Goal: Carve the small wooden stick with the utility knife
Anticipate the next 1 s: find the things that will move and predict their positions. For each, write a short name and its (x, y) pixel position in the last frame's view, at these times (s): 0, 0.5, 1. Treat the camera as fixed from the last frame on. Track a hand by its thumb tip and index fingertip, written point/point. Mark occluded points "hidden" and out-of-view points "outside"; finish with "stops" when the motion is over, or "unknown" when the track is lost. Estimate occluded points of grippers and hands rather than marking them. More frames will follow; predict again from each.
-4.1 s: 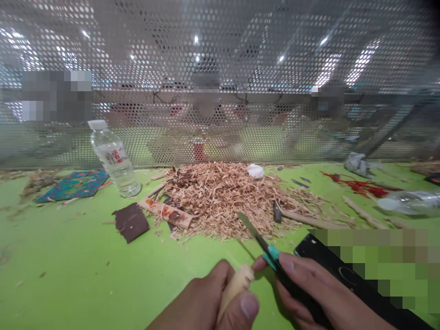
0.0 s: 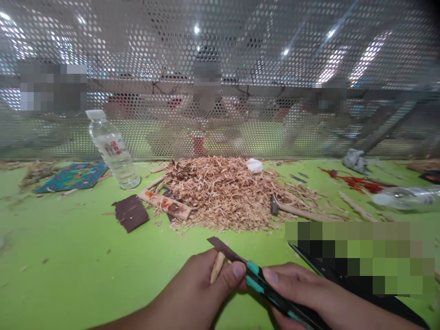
black and teal utility knife: (261, 282) (266, 269) (262, 278)
left hand: (250, 262)/(245, 285) (254, 271)/(248, 278) (252, 274)/(235, 281)
right hand: (253, 262)/(276, 317) (262, 262)/(255, 295) (255, 286)/(233, 271)

